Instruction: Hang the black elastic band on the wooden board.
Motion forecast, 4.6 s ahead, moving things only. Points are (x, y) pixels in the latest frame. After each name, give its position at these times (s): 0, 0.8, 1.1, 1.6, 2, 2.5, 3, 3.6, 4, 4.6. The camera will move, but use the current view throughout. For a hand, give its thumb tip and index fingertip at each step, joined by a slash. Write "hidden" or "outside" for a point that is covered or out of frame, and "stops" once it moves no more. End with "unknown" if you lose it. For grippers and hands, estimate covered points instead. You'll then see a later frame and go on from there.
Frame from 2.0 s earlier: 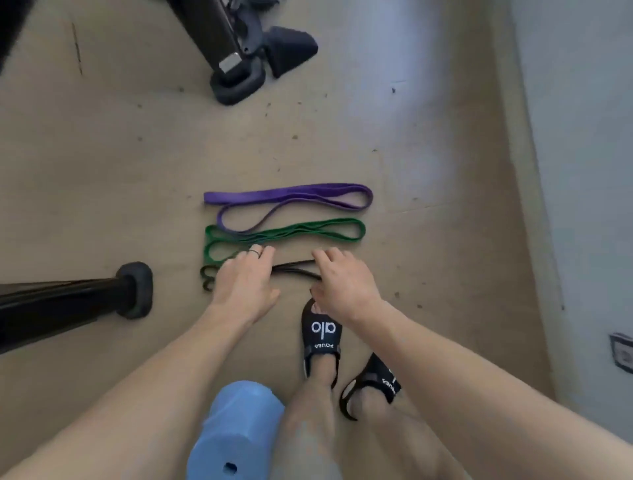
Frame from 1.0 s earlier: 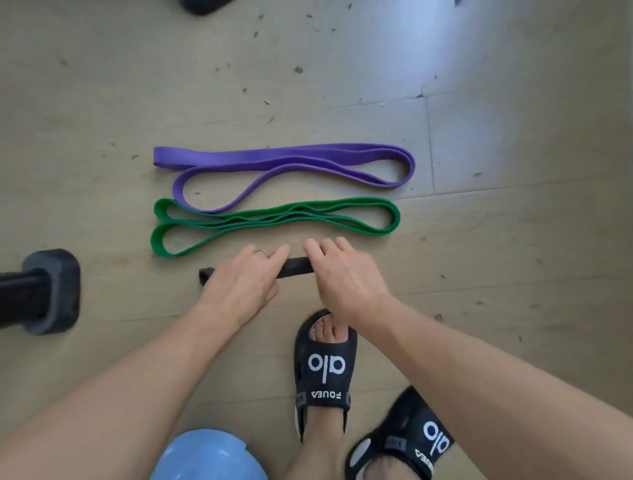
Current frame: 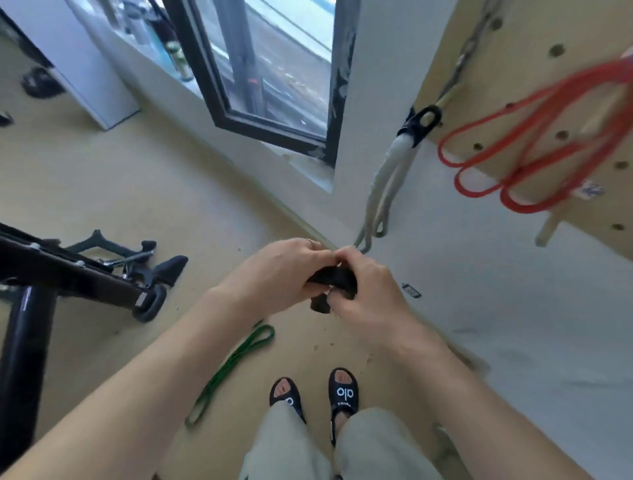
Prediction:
black elastic band: (333, 278) outside outside outside outside outside outside outside outside outside
left hand: (327, 282)/(335, 268) outside outside outside outside outside (625, 238)/(627, 220) outside outside outside
right hand: (333, 292)/(325, 269) outside outside outside outside outside outside outside outside outside

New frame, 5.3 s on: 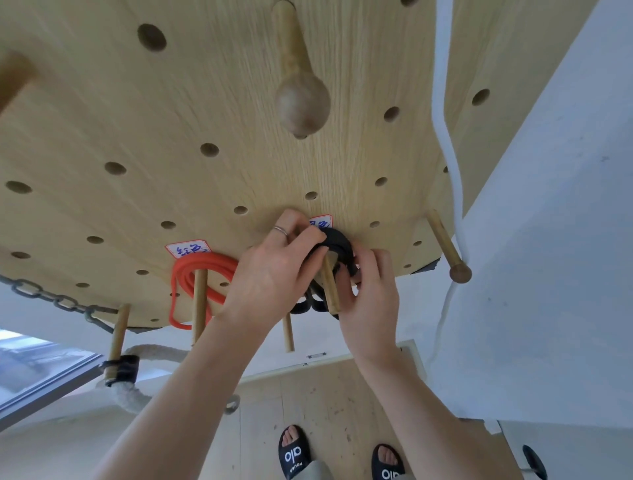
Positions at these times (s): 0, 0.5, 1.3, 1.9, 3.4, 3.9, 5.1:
left hand: (318, 245)/(317, 240) (310, 245)/(315, 233) (302, 249)/(312, 234) (301, 253)/(326, 228) (305, 280)/(287, 281) (299, 285)/(286, 287) (303, 281)/(288, 285)
right hand: (344, 266)/(348, 246) (346, 273)/(352, 269) (352, 267)/(360, 264) (341, 262)/(353, 243) (318, 281)/(355, 263) (347, 272)/(360, 270) (331, 282)/(356, 270)

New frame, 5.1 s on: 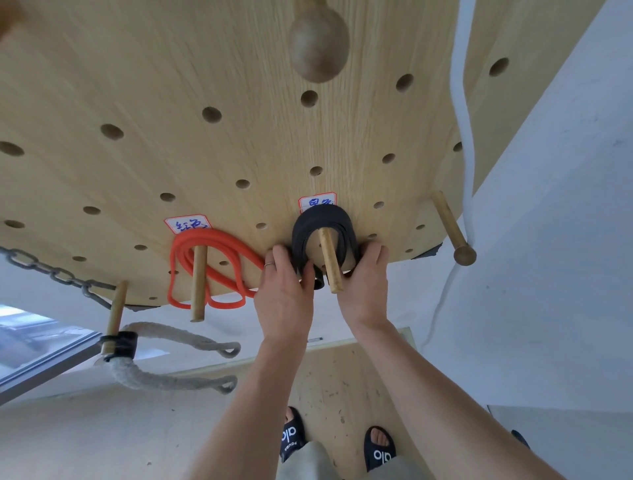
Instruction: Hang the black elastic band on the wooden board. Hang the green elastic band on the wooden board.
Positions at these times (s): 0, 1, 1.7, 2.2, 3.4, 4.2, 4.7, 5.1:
black elastic band: (323, 223) (326, 240) stops
green elastic band: hidden hidden outside outside outside outside outside (171, 452)
left hand: (304, 262)/(289, 266) (287, 311)/(278, 298) (252, 412)/(249, 390) outside outside outside outside outside
right hand: (332, 264)/(357, 253) (381, 300)/(391, 280) (291, 382)/(287, 357) outside outside outside outside (179, 468)/(176, 460)

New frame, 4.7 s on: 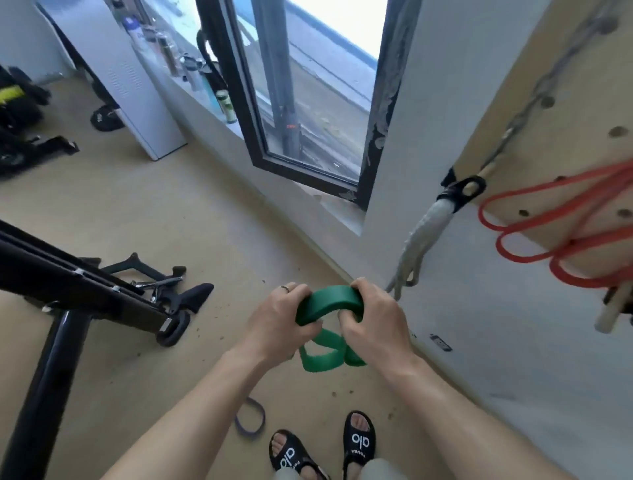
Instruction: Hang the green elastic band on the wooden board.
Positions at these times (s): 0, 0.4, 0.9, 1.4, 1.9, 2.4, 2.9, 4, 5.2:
green elastic band: (330, 301) (433, 300) (564, 338) (626, 345) (592, 314) (578, 308) (573, 311) (575, 299) (572, 306)
left hand: (320, 321)/(307, 311) (433, 333)/(429, 310) (599, 371)/(598, 348) outside (620, 325)/(624, 308) (605, 309)/(613, 284) (591, 312)/(605, 289) (589, 295)/(600, 275) (594, 301)/(607, 281)
right hand: (345, 307)/(349, 301) (463, 320)/(473, 313) (628, 390)/outside outside outside (624, 335)/outside (609, 332)/outside (625, 327)/outside (595, 331)/(629, 339)

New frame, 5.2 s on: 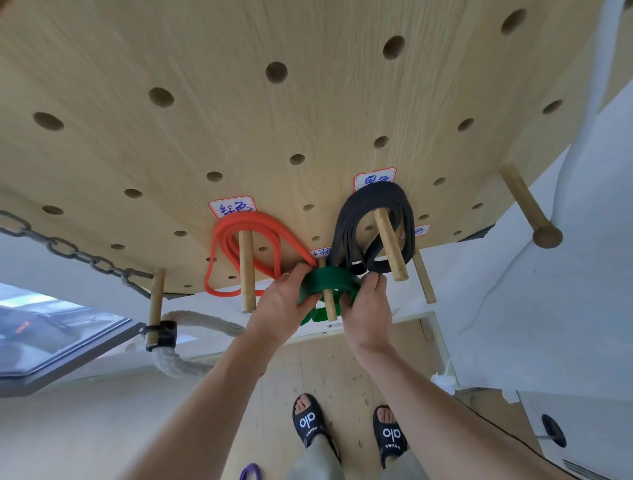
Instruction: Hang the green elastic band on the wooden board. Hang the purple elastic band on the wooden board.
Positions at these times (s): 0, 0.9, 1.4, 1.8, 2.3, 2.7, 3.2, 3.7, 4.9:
green elastic band: (329, 280) (325, 285) (325, 284) (328, 282) (328, 281) (327, 279) (327, 277) (316, 279) (316, 279)
left hand: (318, 294)/(312, 272) (316, 298)/(310, 270) (309, 297)/(311, 275) (315, 294)/(315, 271) (313, 292)/(311, 272) (314, 291)/(309, 269) (305, 302)/(299, 276) (284, 404)/(272, 378) outside
right hand: (344, 296)/(360, 283) (343, 301)/(350, 288) (340, 297)/(350, 285) (340, 295)/(350, 285) (334, 292)/(348, 285) (332, 295)/(350, 282) (342, 324)/(367, 304) (334, 382)/(340, 356) outside

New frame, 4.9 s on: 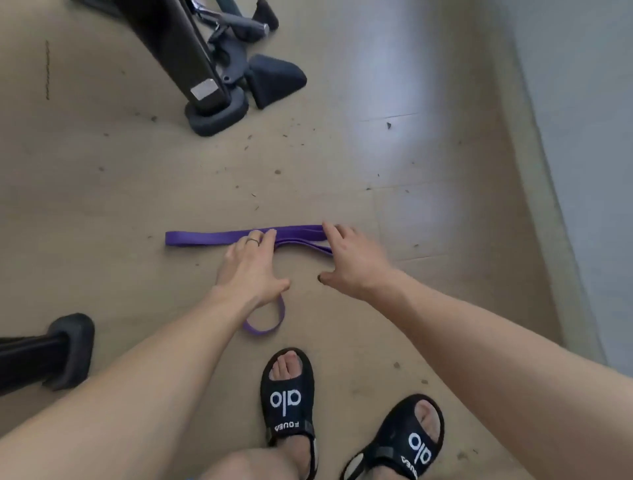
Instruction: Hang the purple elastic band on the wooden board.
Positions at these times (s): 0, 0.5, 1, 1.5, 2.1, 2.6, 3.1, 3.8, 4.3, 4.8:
purple elastic band: (287, 237) (292, 237) (320, 240) hidden hidden hidden hidden hidden hidden hidden
left hand: (292, 278)/(271, 229) (281, 251)/(276, 226) (292, 253)/(291, 236) unknown
right hand: (318, 274)/(327, 223) (311, 236)/(308, 229) (356, 241)/(350, 233) unknown

